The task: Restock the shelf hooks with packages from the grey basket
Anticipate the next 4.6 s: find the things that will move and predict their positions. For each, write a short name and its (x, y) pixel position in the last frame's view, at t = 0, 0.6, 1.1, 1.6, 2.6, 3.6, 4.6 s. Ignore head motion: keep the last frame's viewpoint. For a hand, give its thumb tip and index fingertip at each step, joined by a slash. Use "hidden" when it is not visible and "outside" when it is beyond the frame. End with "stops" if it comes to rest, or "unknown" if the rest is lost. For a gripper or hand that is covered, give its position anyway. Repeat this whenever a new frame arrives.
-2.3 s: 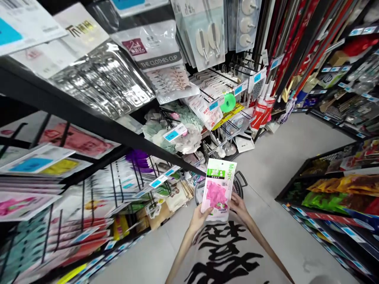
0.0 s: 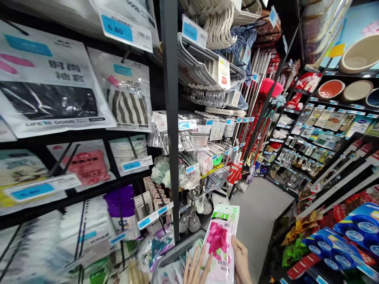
pink Magic gloves package: (220, 243) (223, 252) (228, 241) (228, 248) (233, 252) (229, 252) (232, 257)
left hand: (203, 279)/(212, 254) (209, 277)/(210, 269) (211, 283)/outside outside outside outside outside
right hand: (232, 238)/(226, 237) (243, 240)/(236, 241) (249, 234)/(245, 249) (251, 239)/(246, 237) (260, 239)/(256, 237) (254, 239)/(251, 240) (261, 244)/(242, 234)

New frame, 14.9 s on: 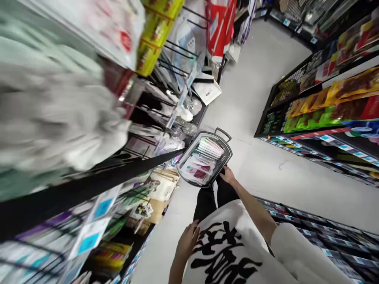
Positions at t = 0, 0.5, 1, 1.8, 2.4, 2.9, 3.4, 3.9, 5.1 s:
teal disposable latex gloves package: hidden hidden hidden (208, 155) (184, 198) (166, 282) outside outside outside
teal disposable latex gloves package: hidden hidden hidden (207, 158) (180, 205) outside outside outside outside
left hand: (197, 227)/(198, 221) (208, 206)/(209, 207) unknown
right hand: (221, 173)/(222, 167) (215, 157)/(214, 153) (214, 156)/(212, 156) (217, 161)/(215, 161) (210, 214)/(200, 209) outside/(182, 279) outside outside/(194, 276) outside

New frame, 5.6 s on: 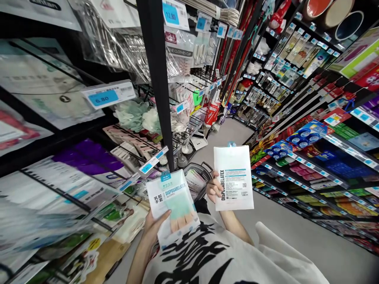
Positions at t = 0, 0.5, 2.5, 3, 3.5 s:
teal disposable latex gloves package: (218, 181) (203, 183) hidden hidden (213, 196)
teal disposable latex gloves package: (172, 207) (171, 207) hidden hidden (180, 209)

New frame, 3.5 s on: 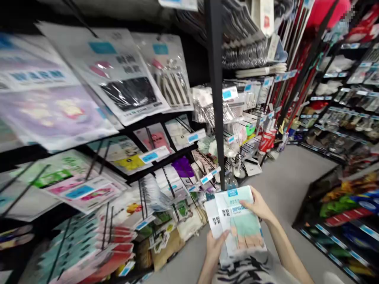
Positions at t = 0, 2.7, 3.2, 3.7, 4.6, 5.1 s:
teal disposable latex gloves package: (240, 221) outside outside outside stops
teal disposable latex gloves package: (216, 223) hidden hidden (51, 280) outside outside
right hand: (239, 201)/(241, 194) outside outside outside unknown

